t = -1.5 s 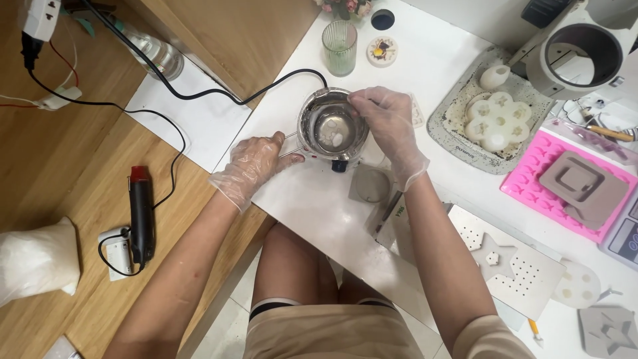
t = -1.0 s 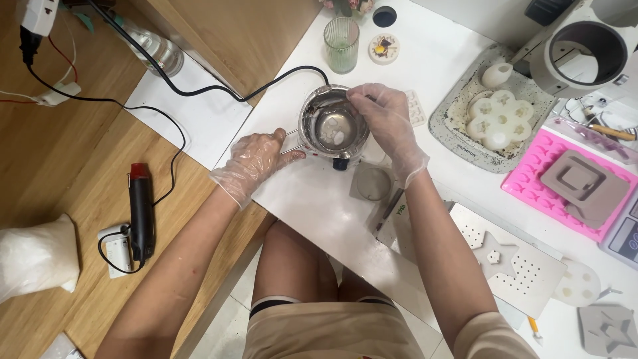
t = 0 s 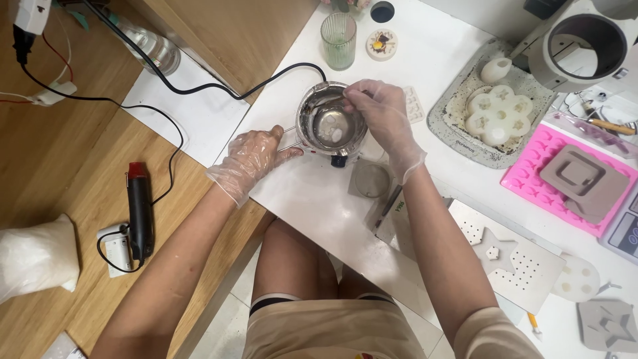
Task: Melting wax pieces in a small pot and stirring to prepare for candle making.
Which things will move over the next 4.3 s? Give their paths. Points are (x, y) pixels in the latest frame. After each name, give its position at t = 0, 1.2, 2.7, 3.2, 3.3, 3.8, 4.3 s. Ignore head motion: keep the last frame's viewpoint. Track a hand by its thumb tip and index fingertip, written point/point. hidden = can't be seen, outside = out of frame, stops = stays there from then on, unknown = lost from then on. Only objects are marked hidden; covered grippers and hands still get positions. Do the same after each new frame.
thin metal stirring spoon: (332, 101) (331, 101) (328, 110) (326, 110) (326, 109) (327, 109) (327, 119)
right hand: (350, 91)/(344, 93) (350, 90)/(345, 97) (340, 96)/(338, 102) (340, 94)/(336, 102) (338, 97)/(336, 107) (339, 95)/(336, 105) (342, 99)/(339, 109)

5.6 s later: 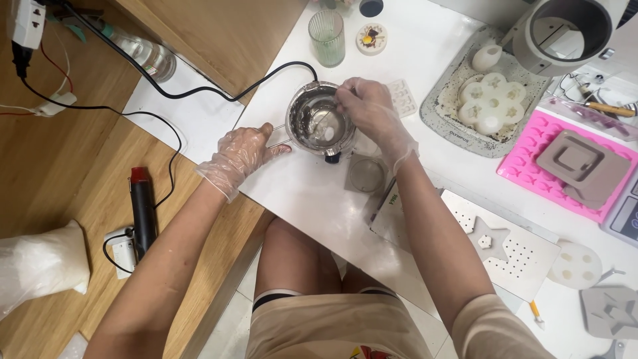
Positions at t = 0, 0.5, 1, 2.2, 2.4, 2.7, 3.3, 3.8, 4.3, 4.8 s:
small steel melting pot with wire handle: (321, 118) (321, 120) (321, 120) (327, 122) (328, 122) (327, 122) (326, 122) (321, 115) (321, 115) (307, 124)
thin metal stirring spoon: (328, 112) (331, 100) (324, 106) (330, 107) (330, 107) (330, 111) (328, 115) (337, 90) (331, 94) (315, 109)
left hand: (291, 151)/(268, 134) (282, 146)/(268, 120) (276, 131)/(282, 104) (281, 127)/(291, 104) (280, 128)/(290, 104) (279, 128)/(290, 105) (279, 132)/(287, 107) (284, 149)/(275, 125) (285, 149)/(277, 125) (269, 160)/(263, 136)
right hand: (341, 92)/(338, 103) (350, 79)/(345, 91) (340, 85)/(335, 96) (343, 88)/(341, 99) (343, 85)/(341, 95) (341, 89)/(340, 102) (340, 88)/(339, 102) (360, 69)/(355, 75) (347, 84)/(340, 92) (322, 108)/(322, 108)

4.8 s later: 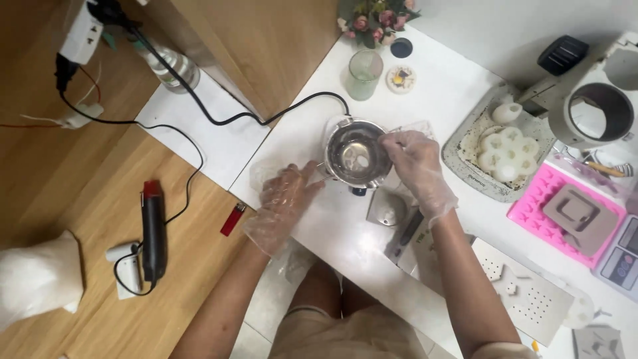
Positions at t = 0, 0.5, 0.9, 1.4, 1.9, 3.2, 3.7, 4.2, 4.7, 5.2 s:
small steel melting pot with wire handle: (358, 154) (352, 152) (351, 157) (351, 151) (349, 150) (347, 147) (344, 145) (348, 153) stops
thin metal stirring spoon: (374, 143) (355, 140) (353, 150) (353, 147) (368, 157) (352, 178) (360, 155) (366, 152) (357, 167) (356, 163)
left hand: (323, 185)/(313, 162) (320, 186)/(312, 163) (322, 190)/(317, 166) (324, 188)/(317, 165) (328, 192)/(317, 187) (329, 189)/(318, 194) (329, 184)/(321, 190) (281, 190)/(280, 190) (251, 225)/(253, 226) (270, 264)/(253, 225)
right hand: (383, 142)/(379, 142) (362, 147)/(357, 148) (357, 156)/(358, 157) (356, 153)/(355, 149) (387, 157)/(387, 161) (361, 189)/(365, 185) (370, 164)/(374, 160) (378, 154)/(377, 148) (362, 171)/(366, 168) (361, 171)/(364, 168)

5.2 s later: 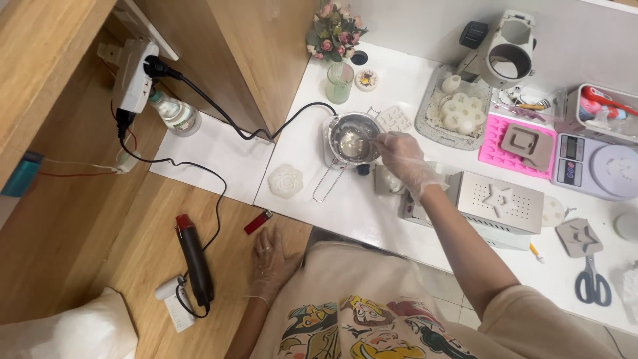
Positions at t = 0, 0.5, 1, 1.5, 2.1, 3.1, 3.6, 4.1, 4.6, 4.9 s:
right hand: (374, 145)/(373, 143) (375, 151)/(372, 149) (378, 149)/(374, 150) (382, 162)/(381, 164) (375, 150)/(373, 154) (357, 148)/(365, 159) (369, 157)/(363, 156) (378, 148)/(378, 152) (378, 152)/(377, 157) (385, 154)/(381, 152)

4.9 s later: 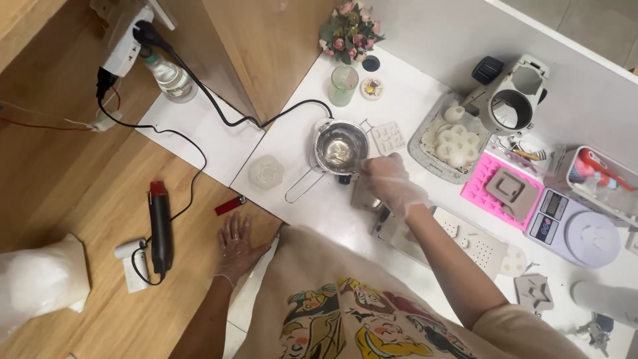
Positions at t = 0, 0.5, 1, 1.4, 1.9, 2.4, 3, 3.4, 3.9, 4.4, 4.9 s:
thin metal stirring spoon: (353, 164) (357, 159) (349, 162) (351, 160) (355, 165) (357, 154) (351, 151) (357, 158) (358, 159) (352, 155) (346, 151)
right hand: (356, 174)/(356, 170) (369, 172)/(368, 170) (351, 172)/(355, 181) (355, 174)/(356, 175) (360, 182)/(361, 177) (363, 170)/(370, 175) (355, 164)/(365, 172) (361, 167)/(367, 177) (361, 161)/(360, 160) (361, 158)/(362, 158) (357, 157)/(356, 153)

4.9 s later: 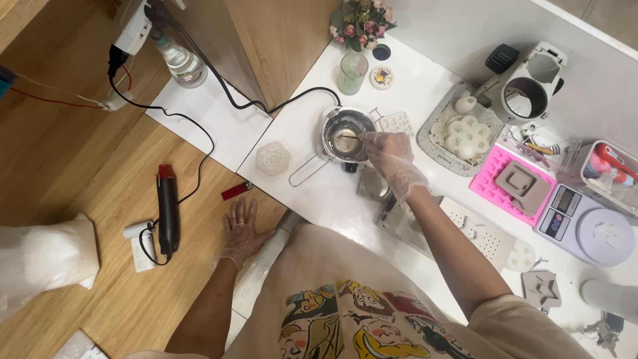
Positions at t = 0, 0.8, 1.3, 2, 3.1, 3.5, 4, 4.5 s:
thin metal stirring spoon: (352, 137) (351, 137) (354, 142) (374, 142) (371, 138) (363, 138) (372, 131) (373, 133)
right hand: (363, 142)/(361, 139) (358, 143)/(355, 139) (362, 149)/(359, 145) (385, 140)/(382, 142) (377, 137)/(374, 137) (372, 138)/(367, 141) (381, 126)/(379, 129) (379, 132)/(377, 133)

